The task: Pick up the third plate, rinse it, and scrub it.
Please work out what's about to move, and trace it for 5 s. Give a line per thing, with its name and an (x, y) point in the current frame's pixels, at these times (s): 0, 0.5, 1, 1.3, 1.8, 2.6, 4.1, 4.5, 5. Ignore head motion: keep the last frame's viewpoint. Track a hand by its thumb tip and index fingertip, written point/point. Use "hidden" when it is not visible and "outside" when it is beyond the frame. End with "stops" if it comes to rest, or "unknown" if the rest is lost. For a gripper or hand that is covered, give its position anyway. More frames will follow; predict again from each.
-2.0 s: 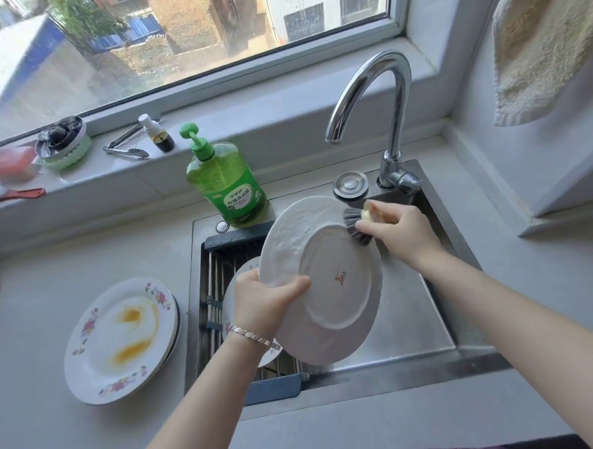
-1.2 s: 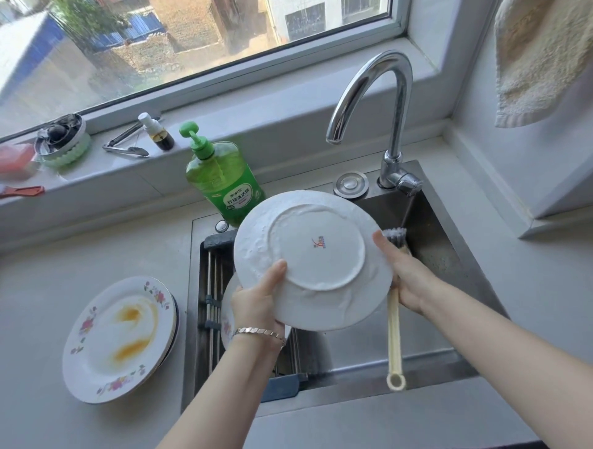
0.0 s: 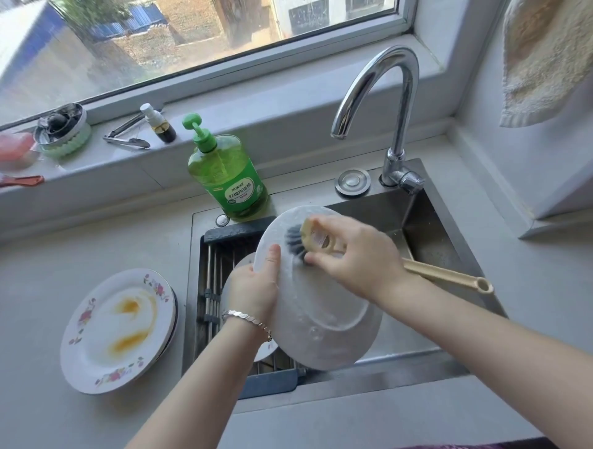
white floral plate: (317, 289) (309, 281) (304, 278) (295, 265) (280, 254) (299, 268) (316, 238) (322, 230) (319, 230)
dish brush with cream handle: (385, 260) (409, 259) (411, 288) (400, 297) (408, 304) (378, 238) (387, 199) (394, 199) (392, 204)
chrome faucet handle: (411, 186) (411, 186) (411, 186) (411, 186) (411, 186) (411, 186) (408, 173) (412, 176) (411, 178)
left hand: (278, 240)/(286, 282) (264, 240)/(258, 276) (263, 241)/(252, 276) (250, 234)/(239, 272) (229, 232)/(233, 267) (247, 238)/(245, 262) (294, 204)/(287, 225) (298, 195)/(293, 214) (291, 193)/(287, 212)
right hand: (303, 249)/(305, 213) (329, 246)/(331, 209) (327, 285)/(325, 242) (318, 301)/(315, 257) (324, 289)/(327, 249) (365, 247)/(373, 218) (390, 173)/(400, 192) (409, 181)/(411, 199) (397, 184)/(401, 210)

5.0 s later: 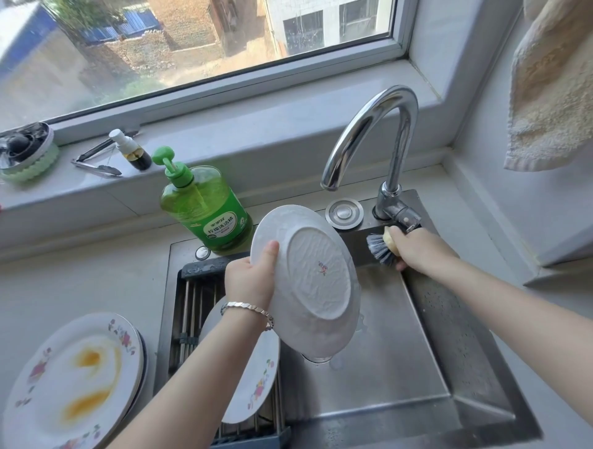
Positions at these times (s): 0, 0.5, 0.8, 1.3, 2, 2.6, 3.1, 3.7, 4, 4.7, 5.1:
white floral plate: (306, 282) (309, 288) (310, 288) (300, 280) (333, 297) (334, 295) (328, 278) (325, 292) (301, 259) (283, 257) (314, 303)
dish brush with cream handle: (387, 246) (325, 256) (317, 252) (406, 297) (324, 231) (349, 226) (403, 299) (396, 270) (404, 323) (396, 334) (391, 260)
left hand: (275, 240)/(270, 261) (282, 245)/(277, 272) (277, 246)/(276, 273) (258, 245)/(263, 270) (285, 237)/(275, 283) (299, 241)/(280, 283) (273, 226)/(289, 256) (267, 232)/(277, 266) (236, 227)/(257, 263) (204, 237)/(235, 262) (256, 261)/(267, 288)
right hand: (393, 225)/(396, 253) (315, 257)/(321, 245) (309, 251)/(314, 237) (329, 268)/(333, 250) (310, 223)/(314, 216) (341, 218)/(343, 229) (286, 295)/(294, 254) (296, 256)/(305, 226) (317, 337)/(320, 302) (318, 338)/(320, 307) (382, 251)/(391, 271)

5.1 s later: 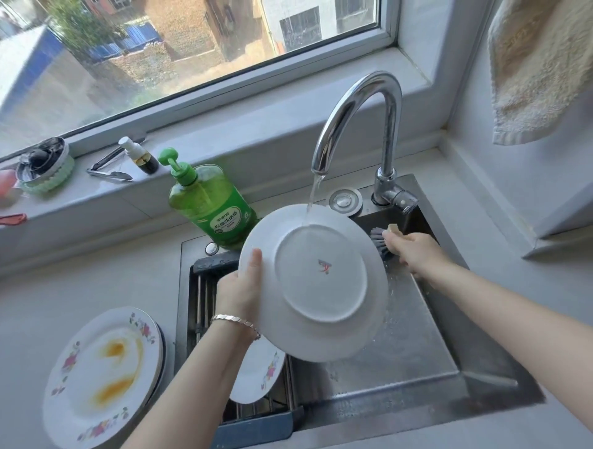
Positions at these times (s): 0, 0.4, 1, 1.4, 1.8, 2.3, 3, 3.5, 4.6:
white floral plate: (313, 282) (345, 318) (356, 288) (326, 291) (318, 283) (303, 267) (313, 274) (337, 297) (304, 303)
dish brush with cream handle: (387, 241) (414, 317) (441, 302) (394, 229) (436, 271) (430, 299) (399, 303) (429, 250) (439, 304)
left hand: (258, 247)/(269, 271) (357, 274)/(348, 301) (292, 268)/(315, 280) (253, 269)/(292, 275) (248, 263)/(282, 262) (235, 257)/(266, 250) (251, 250)/(282, 262) (284, 267)/(291, 292) (298, 254)/(281, 293)
right hand: (378, 232)/(388, 251) (336, 253)/(353, 274) (412, 267)/(414, 264) (377, 240)/(402, 213) (343, 255)/(340, 224) (335, 286)/(326, 252) (305, 315)/(292, 280) (350, 234)/(348, 216) (375, 251)/(385, 272)

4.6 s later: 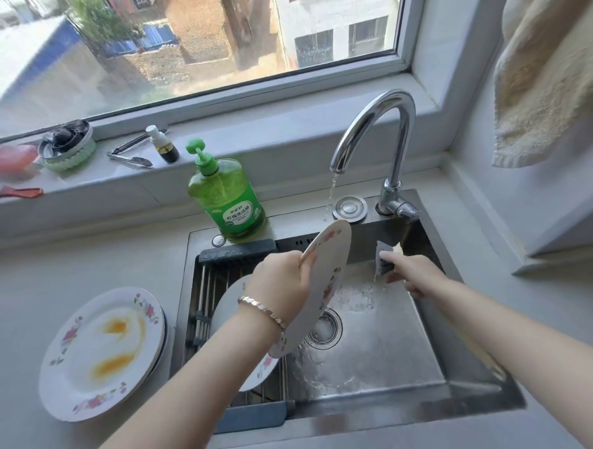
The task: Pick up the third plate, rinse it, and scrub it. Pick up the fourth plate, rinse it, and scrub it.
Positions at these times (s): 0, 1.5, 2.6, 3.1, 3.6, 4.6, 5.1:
white floral plate: (317, 285) (246, 334) (250, 347) stops
white floral plate with sauce stains: (102, 353) (102, 353) (105, 350) (108, 352) (205, 304) (326, 256) (324, 257)
dish brush with cream handle: (435, 305) (271, 283) (189, 360) (192, 355) (307, 304) (419, 249) (439, 248)
chrome faucet handle: (407, 215) (407, 215) (407, 215) (407, 215) (407, 215) (409, 201) (409, 200)
left hand: (313, 242)/(296, 275) (215, 359)/(224, 380) (58, 362)/(45, 365) (43, 351)/(40, 371) (136, 284)/(158, 292) (266, 227)/(275, 249) (265, 226)/(272, 253)
right hand: (379, 253)/(387, 273) (274, 297)/(272, 303) (156, 334)/(160, 336) (167, 331)/(163, 332) (262, 281)/(275, 283) (395, 208)/(404, 213) (390, 201)/(420, 194)

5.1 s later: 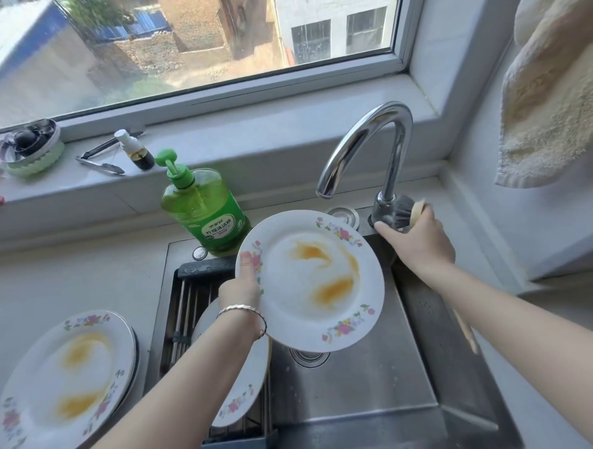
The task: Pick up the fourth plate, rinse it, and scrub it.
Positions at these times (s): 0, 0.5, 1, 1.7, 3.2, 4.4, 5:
white floral plate with sauce stains: (310, 280) (321, 286) (320, 295) (287, 274) (273, 296) (226, 231) (234, 235)
dish brush with cream handle: (435, 273) (395, 261) (404, 260) (424, 294) (366, 263) (284, 265) (291, 258)
left hand: (245, 249)/(253, 276) (254, 250)/(266, 285) (255, 257)/(265, 292) (220, 248)/(232, 281) (233, 251)/(232, 296) (162, 138)/(172, 149) (174, 152)/(177, 165)
right hand: (383, 220)/(416, 211) (302, 251)/(305, 236) (315, 240)/(317, 216) (323, 285)/(325, 259) (355, 255)/(376, 261) (255, 206)/(247, 212) (264, 204)/(255, 209)

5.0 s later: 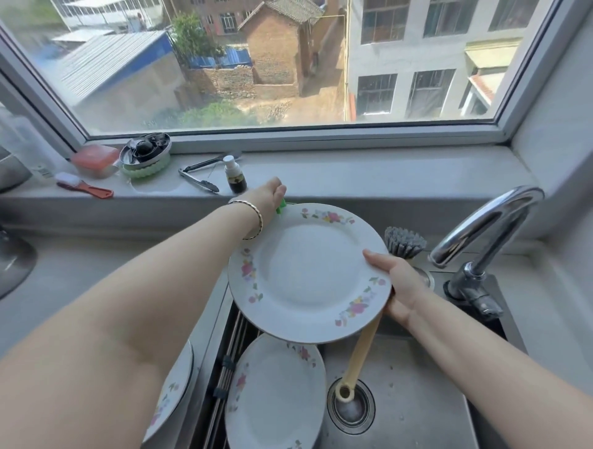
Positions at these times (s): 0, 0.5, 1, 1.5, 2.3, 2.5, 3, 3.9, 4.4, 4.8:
white floral plate with sauce stains: (309, 273) (345, 341) (376, 430) (395, 447) (396, 433) (379, 421) outside outside (374, 412) (359, 382)
dish brush with cream handle: (377, 317) (427, 394) outside outside outside outside (523, 441) outside outside outside
left hand: (278, 185)/(275, 197) (285, 261)/(294, 293) (303, 354)/(311, 395) (329, 372)/(335, 427) (325, 360)/(332, 411) (313, 356)/(322, 403) (346, 374)/(338, 429) (328, 363)/(311, 424) (310, 350)/(307, 414) (294, 337)/(296, 401)
right hand: (357, 254)/(346, 256) (396, 314)/(385, 318) (418, 383)/(416, 344) outside/(361, 424) (382, 436)/(373, 387) (409, 448)/(400, 399) (402, 359)/(406, 321) (429, 387)/(431, 347) outside/(401, 400) (412, 437)/(412, 389)

